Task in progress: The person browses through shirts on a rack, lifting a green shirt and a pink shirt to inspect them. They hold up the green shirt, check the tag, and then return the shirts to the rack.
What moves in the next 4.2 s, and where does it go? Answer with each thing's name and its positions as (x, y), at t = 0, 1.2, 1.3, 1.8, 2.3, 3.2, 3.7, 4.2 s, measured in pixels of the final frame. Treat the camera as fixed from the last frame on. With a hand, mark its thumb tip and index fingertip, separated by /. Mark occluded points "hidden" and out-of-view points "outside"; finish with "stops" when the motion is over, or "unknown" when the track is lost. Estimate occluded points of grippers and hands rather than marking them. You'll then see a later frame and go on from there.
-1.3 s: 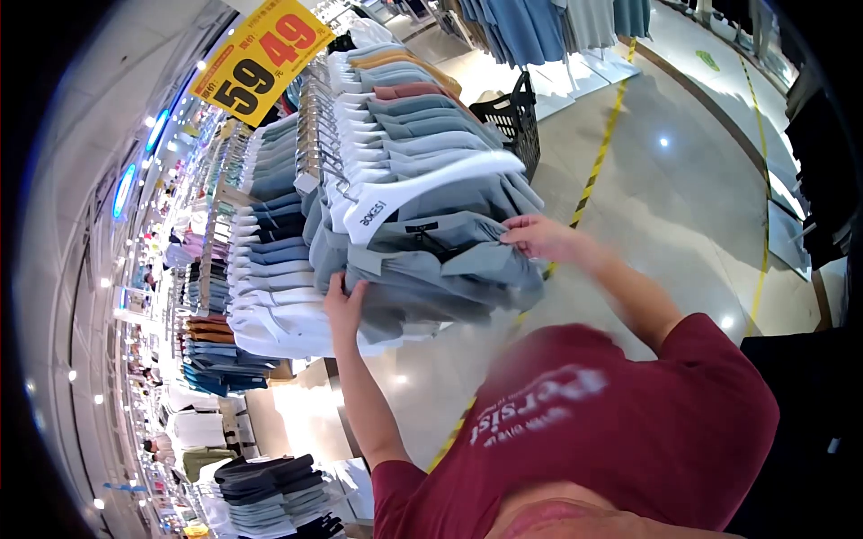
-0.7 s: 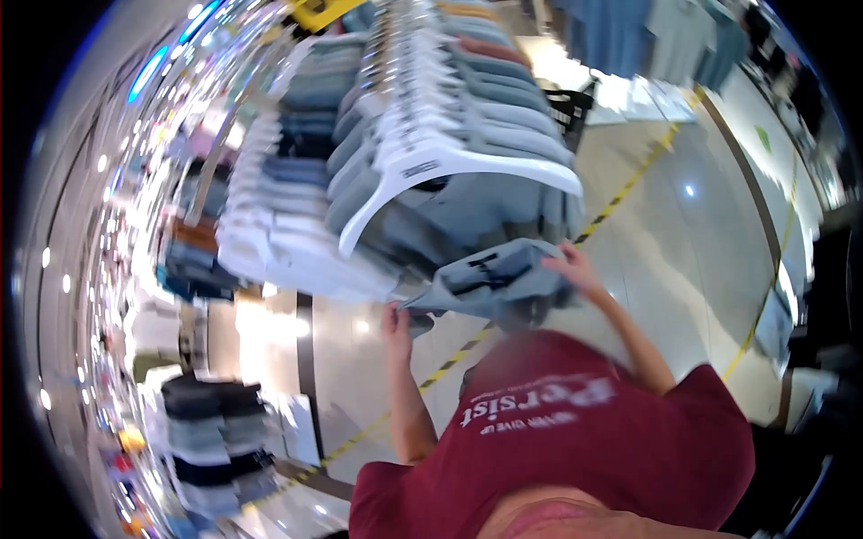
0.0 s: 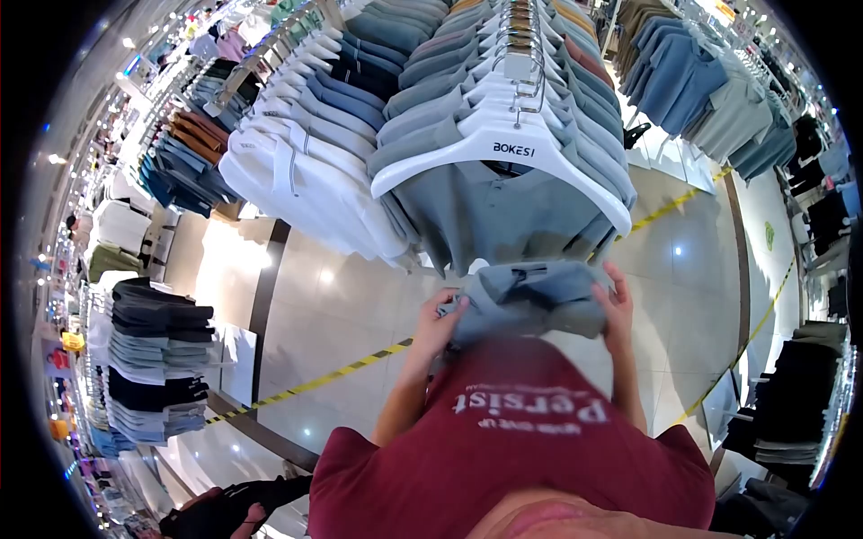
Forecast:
gray-green collared shirt: (526, 298) (544, 331) (540, 325) (528, 330) (559, 325) (541, 316) (605, 329) (679, 338)
left hand: (465, 301)/(466, 297) (478, 330)/(487, 307) (480, 326)/(489, 300) (472, 321)/(480, 307) (508, 345)/(510, 310) (481, 281)/(493, 272) (523, 271)/(534, 263) (636, 269)/(640, 266)
right hand: (591, 290)/(601, 265) (600, 331)/(599, 313) (602, 326)/(600, 307) (576, 332)/(574, 317) (598, 338)/(597, 316) (592, 343)/(596, 330) (658, 375)/(654, 364) (712, 372)/(714, 367)

